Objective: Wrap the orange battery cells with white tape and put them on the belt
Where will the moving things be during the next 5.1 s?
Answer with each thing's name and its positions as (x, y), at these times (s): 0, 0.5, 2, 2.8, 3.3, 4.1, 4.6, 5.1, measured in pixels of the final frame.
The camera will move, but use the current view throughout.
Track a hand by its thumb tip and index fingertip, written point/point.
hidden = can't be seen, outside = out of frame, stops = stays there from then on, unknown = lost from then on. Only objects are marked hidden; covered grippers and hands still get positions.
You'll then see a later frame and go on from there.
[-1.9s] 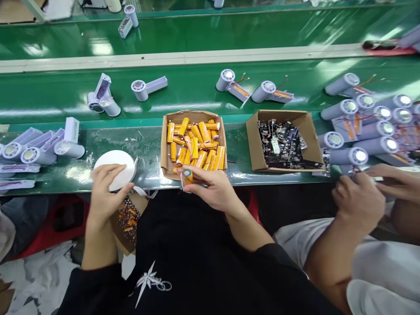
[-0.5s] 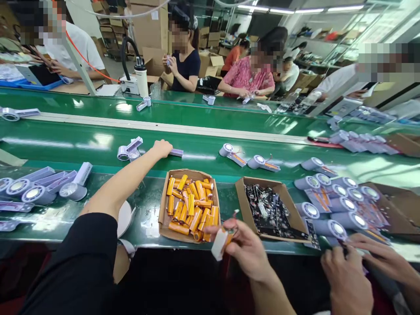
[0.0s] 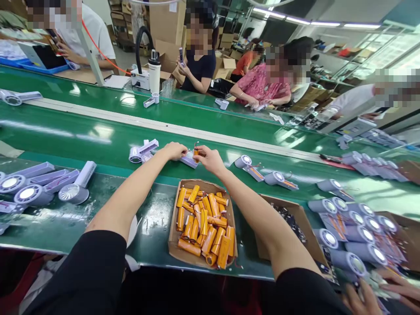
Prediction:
white tape roll: (131, 231) (131, 231) (134, 207) (147, 221) (158, 231) hidden hidden (134, 232)
orange battery cell: (196, 154) (194, 160) (222, 179) stops
lavender handheld fan housing: (184, 157) (188, 159) (216, 175) stops
orange battery cell: hidden hidden hidden (186, 177) (201, 222) (219, 222) (292, 202) (177, 266)
left hand: (184, 157)/(183, 157) (189, 155)/(189, 155) (147, 232)/(138, 212) unknown
right hand: (193, 157)/(193, 150) (193, 164)/(190, 158) outside/(170, 311) (191, 183)/(185, 179) (201, 233)/(190, 208) (216, 230)/(214, 207) (297, 206)/(278, 188) (177, 283)/(178, 286)

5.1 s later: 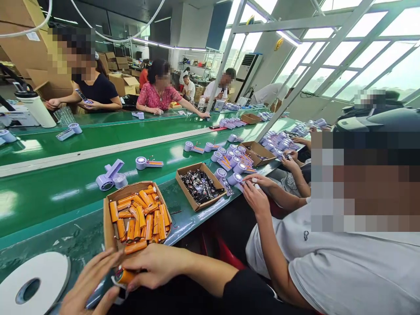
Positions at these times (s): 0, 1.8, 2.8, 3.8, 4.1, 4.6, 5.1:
orange battery cell: (125, 276) (192, 244) (155, 297) (102, 191) (103, 179) (110, 183) (120, 185)
lavender handheld fan housing: (109, 175) (111, 167) (102, 185) (102, 188) (105, 188) (107, 187) (115, 185)
left hand: (108, 285)/(116, 259) (115, 168)/(108, 171) (95, 193)/(102, 187) (110, 184)/(109, 186) (116, 182)/(115, 183) (121, 180)/(122, 181) (124, 177)/(124, 178)
right hand: (131, 290)/(129, 291) (174, 251)/(164, 233) (157, 285)/(145, 263) (128, 193)/(127, 177) (122, 182)/(117, 173) (129, 186)/(124, 179) (132, 187)/(125, 184)

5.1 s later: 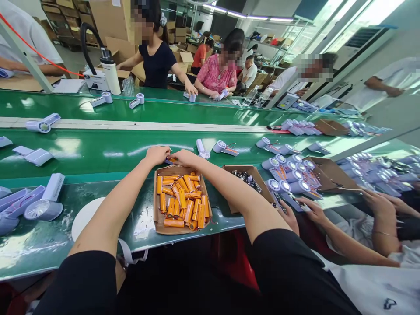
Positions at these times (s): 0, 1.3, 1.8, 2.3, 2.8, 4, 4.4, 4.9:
white tape roll: (91, 220) (99, 220) (154, 226) (145, 222) (149, 220) (156, 217) (138, 216) (192, 217)
orange battery cell: (174, 161) (196, 144) stops
lavender handheld fan housing: (169, 160) (191, 149) stops
orange battery cell: hidden (193, 176) (197, 199) (193, 215) (191, 216) (197, 200) (209, 196) (221, 199)
left hand: (169, 154)/(168, 154) (98, 241)/(98, 222) (147, 243)/(152, 227) (141, 239)/(144, 219) (142, 239)/(148, 220) (156, 229)/(165, 217) (140, 233)/(133, 218) (172, 231)/(189, 218)
right hand: (174, 164)/(168, 160) (185, 182)/(185, 173) (201, 200)/(203, 180) (194, 205)/(190, 198) (197, 208)/(185, 205) (193, 204)/(193, 191) (214, 200)/(213, 178) (218, 205)/(221, 190)

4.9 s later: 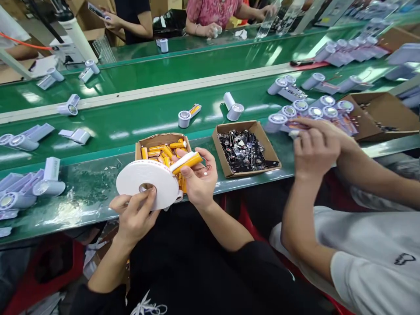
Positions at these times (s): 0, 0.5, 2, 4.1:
white tape roll: (147, 185) (92, 189) (102, 183) (102, 183)
orange battery cell: (187, 163) (205, 168) (212, 177) (143, 117)
lavender handheld fan housing: (75, 136) (75, 136) hidden (143, 135)
left hand: (153, 198)/(155, 186) (101, 200)/(92, 179) unknown
right hand: (179, 170)/(190, 154) (205, 169)/(208, 154) (215, 182)/(206, 168) (140, 123)/(135, 114)

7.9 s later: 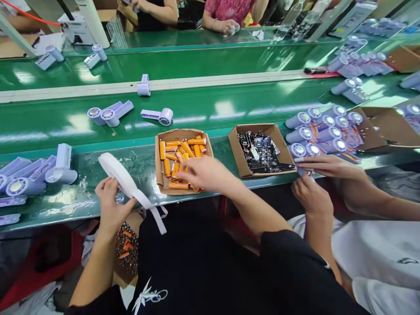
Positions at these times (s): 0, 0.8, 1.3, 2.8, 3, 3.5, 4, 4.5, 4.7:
white tape roll: (117, 174) (147, 182) hidden (128, 184) (122, 174) (115, 171) stops
orange battery cell: (184, 168) (206, 165) (228, 155) hidden (277, 134) (273, 150) (250, 147) (263, 81) (227, 92)
lavender handheld fan housing: (158, 116) (158, 116) (158, 116) (158, 116) (158, 116) (207, 107) (221, 123) (189, 118) (191, 119)
left hand: (135, 193)/(126, 180) (148, 202)/(151, 188) unknown
right hand: (173, 179)/(180, 176) (194, 171)/(188, 162) (203, 156)/(187, 159) unknown

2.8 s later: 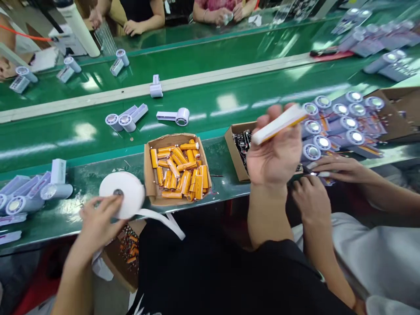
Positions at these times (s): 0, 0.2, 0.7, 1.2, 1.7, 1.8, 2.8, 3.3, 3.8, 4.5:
white tape roll: (122, 194) (113, 186) (105, 184) (105, 184) (105, 184) (105, 184) (105, 184) (105, 184) (105, 184) (79, 201)
orange battery cell: hidden (260, 149) (265, 162) (232, 163) (221, 96) (205, 99) (189, 114) (207, 120) (207, 122) (207, 124)
lavender handheld fan housing: (175, 116) (175, 116) (201, 108) (218, 124) (183, 121) (186, 122) (188, 115) (207, 114) stops
pair of lavender fan housings: (126, 118) (126, 118) (126, 118) (126, 118) (126, 118) (126, 118) (126, 118) (146, 117) (73, 168) (64, 180)
lavender handheld fan housing: (156, 87) (156, 87) (156, 87) (156, 87) (156, 87) (156, 87) (156, 87) (156, 87) (156, 86) (115, 163)
left hand: (130, 218)/(133, 201) (130, 169)/(132, 164) (204, 122)/(201, 106) (212, 128)/(212, 124) (178, 127)/(180, 126) (182, 124)/(182, 124) (192, 113)/(192, 112) (161, 128)/(158, 113) (94, 176)/(84, 169) (105, 216)/(94, 202)

